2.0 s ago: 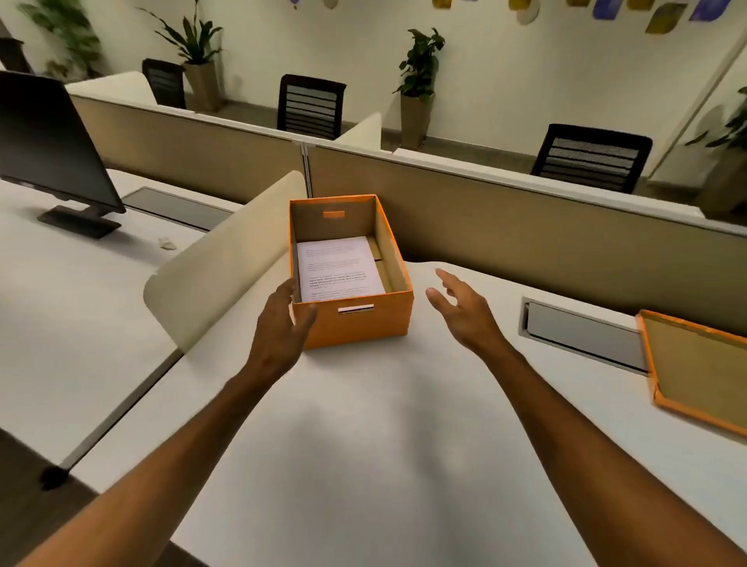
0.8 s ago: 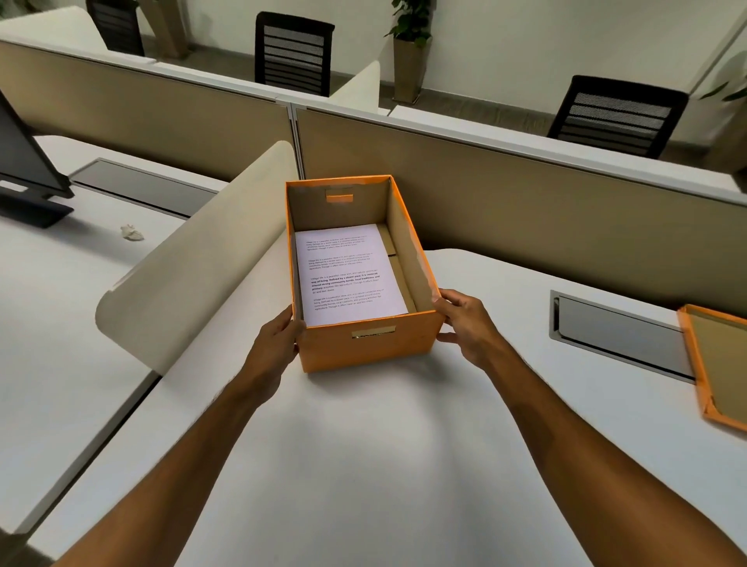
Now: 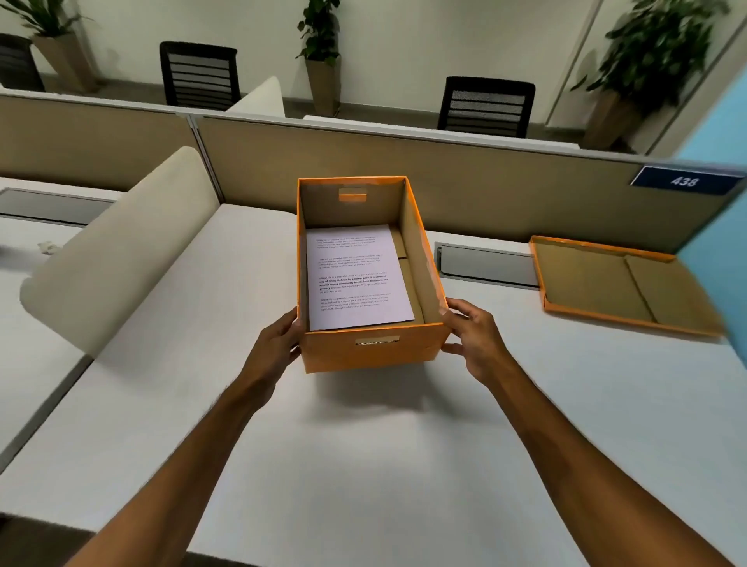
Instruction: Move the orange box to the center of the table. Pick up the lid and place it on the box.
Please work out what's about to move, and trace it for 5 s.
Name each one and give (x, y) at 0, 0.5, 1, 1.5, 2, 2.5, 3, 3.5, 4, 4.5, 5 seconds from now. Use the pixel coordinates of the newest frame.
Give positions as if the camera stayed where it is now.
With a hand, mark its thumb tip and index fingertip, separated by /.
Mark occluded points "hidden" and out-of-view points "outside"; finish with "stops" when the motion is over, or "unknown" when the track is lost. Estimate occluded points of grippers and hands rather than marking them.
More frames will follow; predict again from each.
orange cardboard box: (368, 276) (433, 323) (450, 373) (450, 397) (447, 396) (384, 384) stops
orange box lid: (622, 286) (622, 286) (622, 286) (622, 286) (622, 286) (622, 286) (622, 286) (622, 286) (622, 286) (592, 292) (596, 290)
left hand: (304, 315)/(316, 303) (384, 399)/(391, 381) (397, 467)/(408, 451) (383, 513)/(383, 480) (390, 521)/(366, 466) (504, 518)/(487, 453) (681, 479)/(657, 420) (731, 416)/(690, 371) (655, 323)/(621, 299) (569, 296)/(545, 289) (561, 295)/(559, 289)
right hand: (444, 304)/(439, 298) (546, 404)/(542, 388) (583, 495)/(575, 471) (576, 552)/(571, 521) (593, 559)/(576, 532) (657, 545)/(647, 510) outside outside outside (728, 335)/(732, 336) (724, 333)/(727, 324)

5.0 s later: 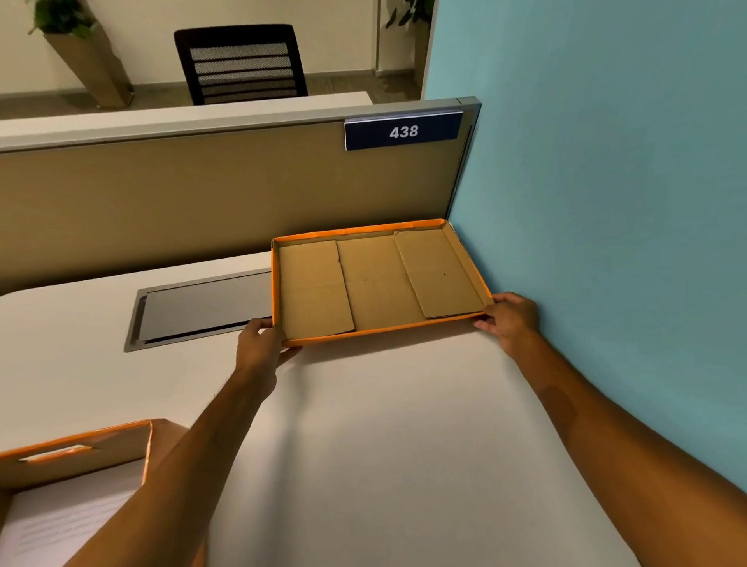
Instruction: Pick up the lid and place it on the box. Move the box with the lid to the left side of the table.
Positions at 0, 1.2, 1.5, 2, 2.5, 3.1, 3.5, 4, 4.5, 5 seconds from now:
orange box lid: (377, 281) (360, 407) (341, 472) outside hidden outside outside outside outside outside
left hand: (280, 335)/(282, 324) outside/(173, 508) outside unknown
right hand: (483, 314)/(485, 301) (475, 566)/(490, 501) outside outside unknown

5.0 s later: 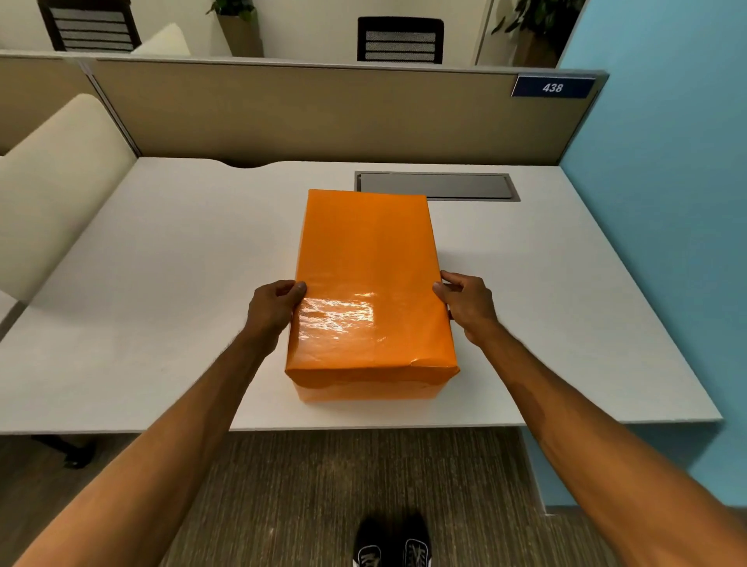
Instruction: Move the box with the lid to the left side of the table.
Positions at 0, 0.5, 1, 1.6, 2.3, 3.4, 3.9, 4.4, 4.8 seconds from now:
orange cardboard box: (371, 383) (371, 383) (371, 383) (371, 383) (371, 383) (374, 351) (347, 318) (254, 274) (163, 236)
orange box lid: (370, 281) (370, 282) (370, 287) (369, 289) (370, 283) (363, 257) (323, 230) (241, 194) (172, 168)
left hand: (302, 282)/(303, 284) (304, 282)/(306, 263) (310, 216)/(313, 228) (311, 203)/(312, 220) (315, 237)/(298, 229) (313, 261)/(290, 245) (267, 231)/(253, 231) (183, 198)/(175, 198) (114, 161)/(111, 167)
right hand: (435, 283)/(442, 271) (434, 274)/(441, 263) (426, 213)/(429, 215) (423, 201)/(424, 211) (423, 230)/(432, 222) (418, 259)/(426, 244) (376, 222)/(384, 209) (294, 190)/(308, 180) (220, 166)/(243, 160)

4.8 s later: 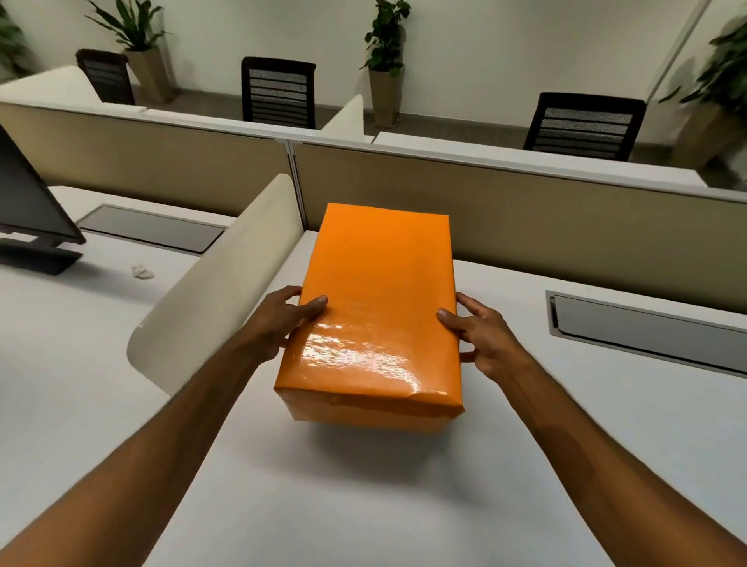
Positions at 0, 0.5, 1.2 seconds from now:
orange cardboard box: (370, 417) (312, 351) (306, 331)
orange box lid: (378, 303) (335, 268) (327, 253)
left hand: (325, 295)/(311, 288) (292, 255)/(282, 252) (285, 243)/(268, 238)
right hand: (438, 313)/(454, 296) (379, 276)/(400, 269) (377, 259)/(396, 255)

